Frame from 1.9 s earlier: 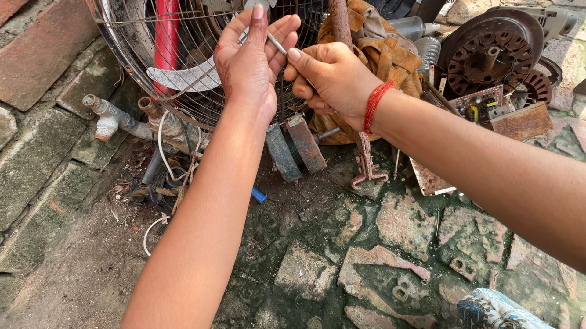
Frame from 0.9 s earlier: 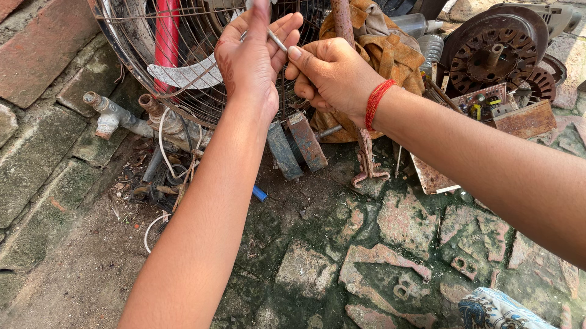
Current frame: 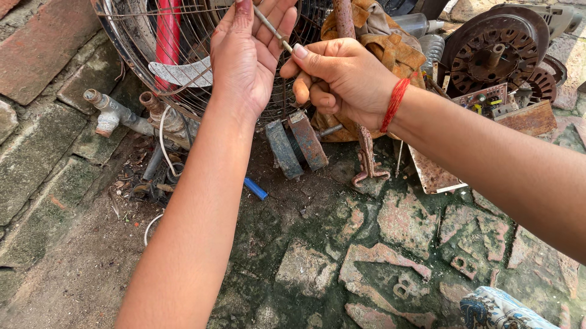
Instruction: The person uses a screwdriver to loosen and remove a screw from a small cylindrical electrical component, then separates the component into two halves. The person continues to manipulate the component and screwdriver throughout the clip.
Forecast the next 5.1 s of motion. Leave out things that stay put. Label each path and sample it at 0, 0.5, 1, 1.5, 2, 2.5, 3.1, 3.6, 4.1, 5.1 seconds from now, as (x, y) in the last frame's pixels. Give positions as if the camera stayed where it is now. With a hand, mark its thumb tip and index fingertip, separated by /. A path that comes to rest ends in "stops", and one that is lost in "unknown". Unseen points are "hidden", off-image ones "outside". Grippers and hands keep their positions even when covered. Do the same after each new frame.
small cylindrical motor: (296, 144) (296, 144) (296, 144) (296, 144) (301, 144) (301, 148) (307, 169) stops
long metal bolt: (274, 32) (279, 37) (331, 84) (406, 83) (465, 83) (446, 87) stops
left hand: outside (252, 1)/(261, 5) (315, 54)/(320, 64) (317, 145)/(299, 112) (297, 161)/(287, 112) (304, 168)/(289, 121) (306, 184)/(289, 137) (303, 187)/(285, 138) (297, 184)/(270, 141) (282, 155)/(282, 167)
right hand: (298, 48)/(288, 77) (300, 56)/(297, 84) (342, 108)/(348, 117) (461, 126)/(466, 118) (489, 76)/(477, 77) (336, 128)/(332, 116) (334, 192)/(307, 137) (325, 195)/(317, 130) (328, 186)/(330, 133) (334, 167)/(345, 173)

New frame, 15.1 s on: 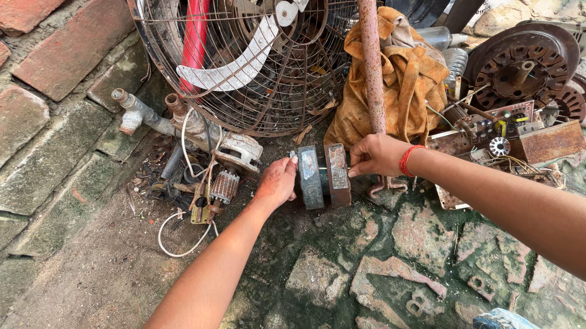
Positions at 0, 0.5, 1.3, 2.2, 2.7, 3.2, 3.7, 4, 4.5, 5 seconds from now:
left hand: (295, 157)/(295, 174) (295, 157)/(293, 164) (293, 159)/(294, 178) (295, 159)/(292, 174) (292, 158)/(293, 178) (296, 169)/(296, 168) (294, 171)/(293, 170) (291, 171)/(294, 166) (294, 168)/(292, 167) (291, 159)/(290, 178)

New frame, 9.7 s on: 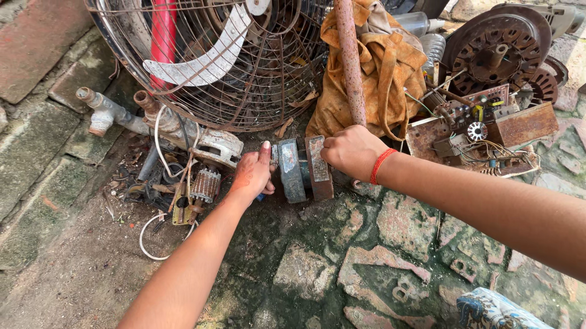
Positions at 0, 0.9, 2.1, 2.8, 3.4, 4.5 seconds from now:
left hand: (267, 144)/(269, 170) (268, 157)/(269, 180) (275, 159)/(274, 172) stops
right hand: (345, 165)/(337, 158) (344, 161)/(336, 157) (337, 172)/(336, 157) (334, 171)/(338, 157) (333, 172)/(336, 157) (331, 165)/(333, 161)

